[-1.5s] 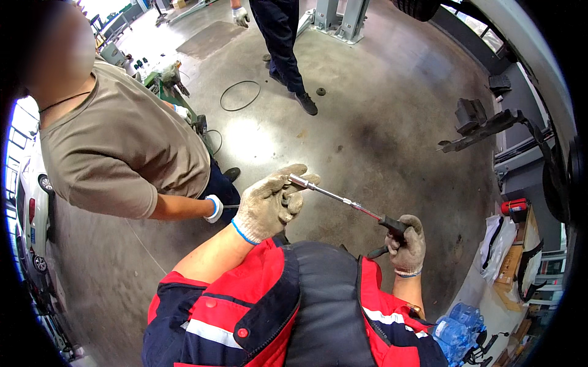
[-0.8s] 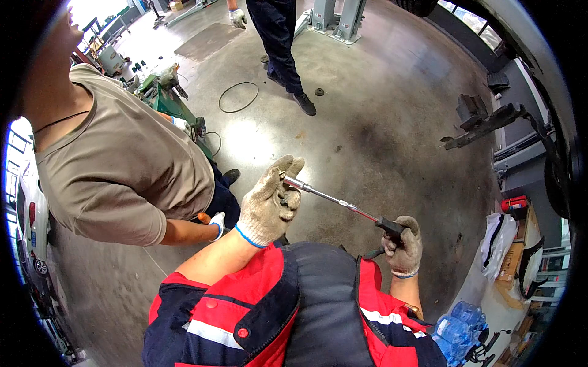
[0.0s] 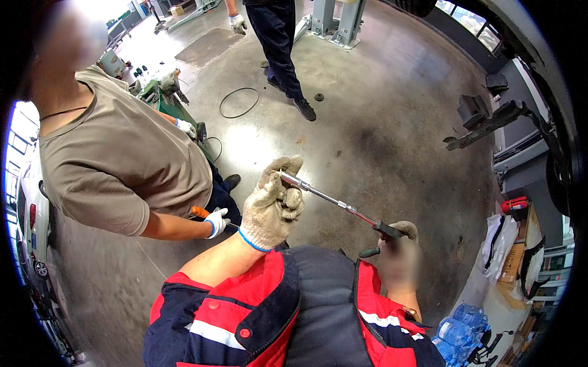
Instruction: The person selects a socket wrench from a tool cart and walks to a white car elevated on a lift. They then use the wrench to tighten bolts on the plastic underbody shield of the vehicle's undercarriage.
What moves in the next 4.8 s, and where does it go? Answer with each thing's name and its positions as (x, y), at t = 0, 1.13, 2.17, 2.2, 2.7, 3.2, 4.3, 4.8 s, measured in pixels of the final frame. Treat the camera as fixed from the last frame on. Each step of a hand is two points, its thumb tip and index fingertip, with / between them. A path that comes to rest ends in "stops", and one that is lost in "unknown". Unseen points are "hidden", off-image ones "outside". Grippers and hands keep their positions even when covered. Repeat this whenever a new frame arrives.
socket wrench with long extension and black handle: (344, 206) (343, 211) (344, 201) (345, 200) (384, 177) (464, 179) (492, 228) (508, 218)
dark plastic underbody shield: (483, 122) (483, 122) (483, 122) (483, 122) (483, 122) (483, 122) (503, 101) (519, 50)
left hand: (270, 175)/(285, 157) (276, 191)/(290, 175) (276, 166)/(287, 159) (280, 162)/(290, 155) (371, 102)/(379, 105) (491, 129)/(487, 130) (461, 144)/(458, 136) (451, 40)/(449, 37)
right hand: (404, 239)/(399, 226) (409, 229)/(402, 215) (396, 228)/(396, 214) (395, 228)/(395, 213) (393, 247)/(388, 218) (442, 240)/(441, 217) (459, 237)/(460, 232) (480, 213)/(479, 213)

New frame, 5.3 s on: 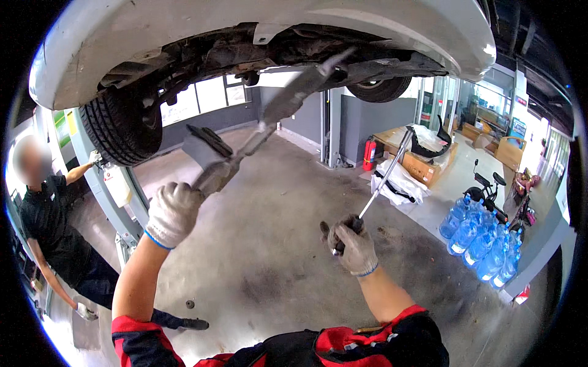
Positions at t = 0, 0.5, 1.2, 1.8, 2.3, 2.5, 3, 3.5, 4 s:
socket wrench with long extension and black handle: (375, 195) (422, 103) (435, 52) (388, 4) outside outside outside outside (440, 26)
dark plastic underbody shield: (266, 124) (279, 110) (272, 64) (265, 69) (264, 51) (258, 44) (256, 41) (261, 34) (264, 31)
left hand: (194, 199)/(195, 195) (185, 176)/(191, 168) (142, 108)/(148, 97) (171, 94)/(157, 96) (173, 35)/(160, 39) (173, 24)/(161, 21) (152, 39)/(137, 40) (199, 64)/(181, 59) (182, 70)/(173, 64)
right hand: (337, 228)/(340, 231) (356, 104)/(358, 97) (363, 53)/(372, 47) (342, 20)/(358, 23) (340, 8)/(366, 15) (346, 8)/(372, 12) (348, 5)/(375, 9) (355, 6)/(382, 9) (386, 27)/(390, 35)

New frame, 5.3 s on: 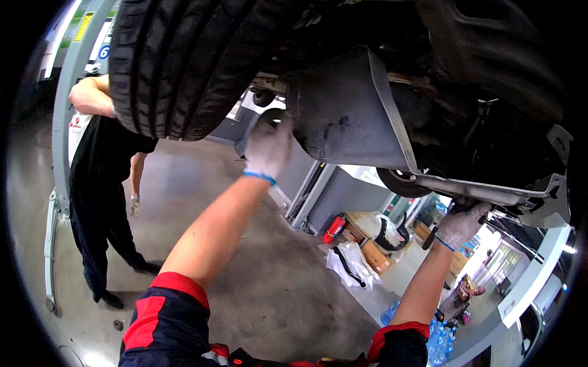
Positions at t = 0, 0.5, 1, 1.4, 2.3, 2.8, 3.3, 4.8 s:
socket wrench with long extension and black handle: (501, 231) (520, 249) (525, 262) (529, 268) (504, 243) (511, 235) (542, 254) hidden
dark plastic underbody shield: (386, 147) (385, 149) (407, 134) (415, 141) (393, 126) (458, 132) (462, 140) (466, 133)
left hand: (295, 117)/(286, 116) (288, 100)/(291, 97) (315, 63)/(307, 57) (320, 66)/(316, 66) (321, 98)/(331, 114) (347, 53)/(355, 60) (331, 66)/(340, 68) (349, 66)/(344, 63)
right hand: (462, 204)/(487, 201) (463, 204)/(480, 199) (467, 205)/(486, 202) (466, 206)/(486, 202) (483, 201)/(489, 206) (495, 201)/(486, 199) (511, 198)/(526, 194) (556, 171)/(554, 179)

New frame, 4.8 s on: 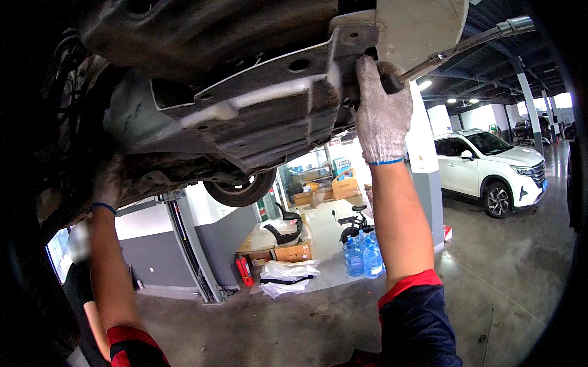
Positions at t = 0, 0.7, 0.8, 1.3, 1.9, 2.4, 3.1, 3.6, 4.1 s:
socket wrench with long extension and black handle: (436, 61) (439, 77) (436, 106) (416, 133) (393, 111) (388, 108) (406, 121) (392, 141) (368, 121)
dark plastic underbody shield: (248, 115) (249, 111) (244, 113) (231, 106) (242, 102) (243, 119) (236, 146) (207, 123) (235, 112)
left hand: (119, 151)/(118, 149) (118, 149)/(117, 145) (119, 151)/(119, 149) (108, 153)/(113, 151) (97, 158)/(105, 156) (100, 150)/(101, 148) (105, 150)/(106, 149) (88, 156)/(91, 147) (89, 161)/(90, 153)
right hand: (364, 58)/(368, 65) (368, 81)/(375, 86) (371, 103)/(375, 106) (385, 131)/(389, 129) (357, 118)/(356, 111) (358, 98)/(362, 94) (370, 121)/(370, 116) (364, 154)/(365, 148) (349, 129)/(351, 128)

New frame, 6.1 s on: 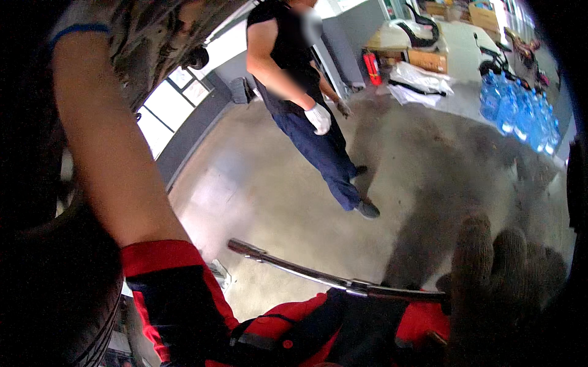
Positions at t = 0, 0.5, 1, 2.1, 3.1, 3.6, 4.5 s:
socket wrench with long extension and black handle: (356, 288) (360, 180) (330, 46) outside outside outside (310, 1)
right hand: (446, 301)/(441, 280) (425, 221)/(432, 196) (383, 139)/(375, 113) (318, 53)/(302, 23) (329, 96)/(303, 12) (352, 136)/(376, 41) (399, 135)/(429, 103)

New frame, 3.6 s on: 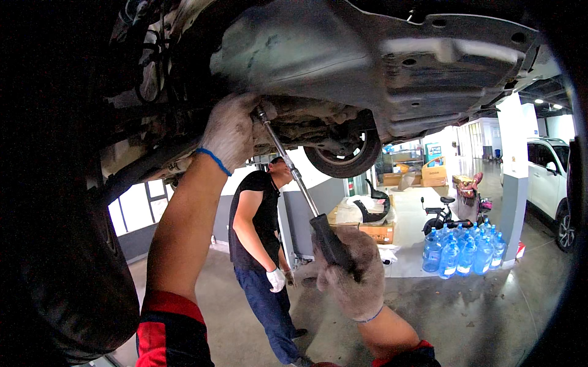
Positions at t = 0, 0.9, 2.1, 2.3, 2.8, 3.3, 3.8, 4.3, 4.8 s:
socket wrench with long extension and black handle: (296, 174) (314, 203) (334, 59) (329, 59) (320, 52) (311, 44) (301, 34) (308, 35) (307, 33)
dark plastic underbody shield: (372, 66) (360, 78) (364, 71) (364, 69) (361, 64) (365, 60) (359, 51) stops
left hand: (257, 102)/(267, 101) (253, 116)/(266, 121) (258, 96)/(270, 104) (260, 99)/(270, 107) (261, 103)/(271, 110) (276, 91)/(281, 87) (270, 87)/(278, 77) (300, 99)/(284, 71) (248, 93)/(248, 85)
right hand: (323, 276)/(341, 234) (345, 280)/(363, 262) (350, 146)/(379, 115) (345, 146)/(374, 115) (337, 135)/(364, 101) (317, 121)/(339, 86) (305, 112)/(328, 75) (311, 108)/(327, 70) (308, 107)/(331, 67)

